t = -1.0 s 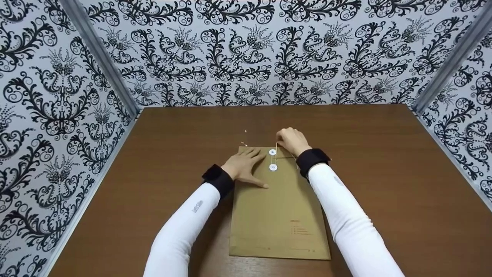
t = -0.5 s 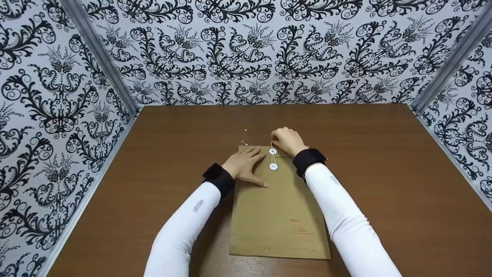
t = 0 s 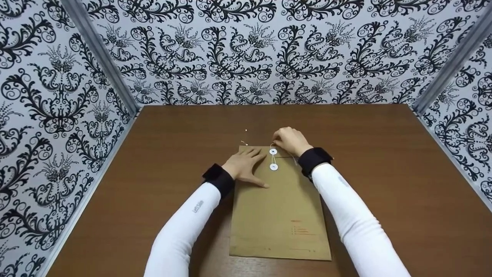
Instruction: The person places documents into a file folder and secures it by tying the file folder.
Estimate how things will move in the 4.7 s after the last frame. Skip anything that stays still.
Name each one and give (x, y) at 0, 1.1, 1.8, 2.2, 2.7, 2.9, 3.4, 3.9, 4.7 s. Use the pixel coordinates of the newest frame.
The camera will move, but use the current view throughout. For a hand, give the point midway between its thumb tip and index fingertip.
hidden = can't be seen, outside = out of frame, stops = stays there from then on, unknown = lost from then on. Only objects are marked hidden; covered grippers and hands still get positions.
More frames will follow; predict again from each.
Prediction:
thin white closure string of the file folder: (273, 146) (273, 145) (273, 145) (273, 145) (274, 144) (275, 145) (271, 153) (267, 157) (264, 165)
right hand: (276, 144) (289, 163) (291, 167) stops

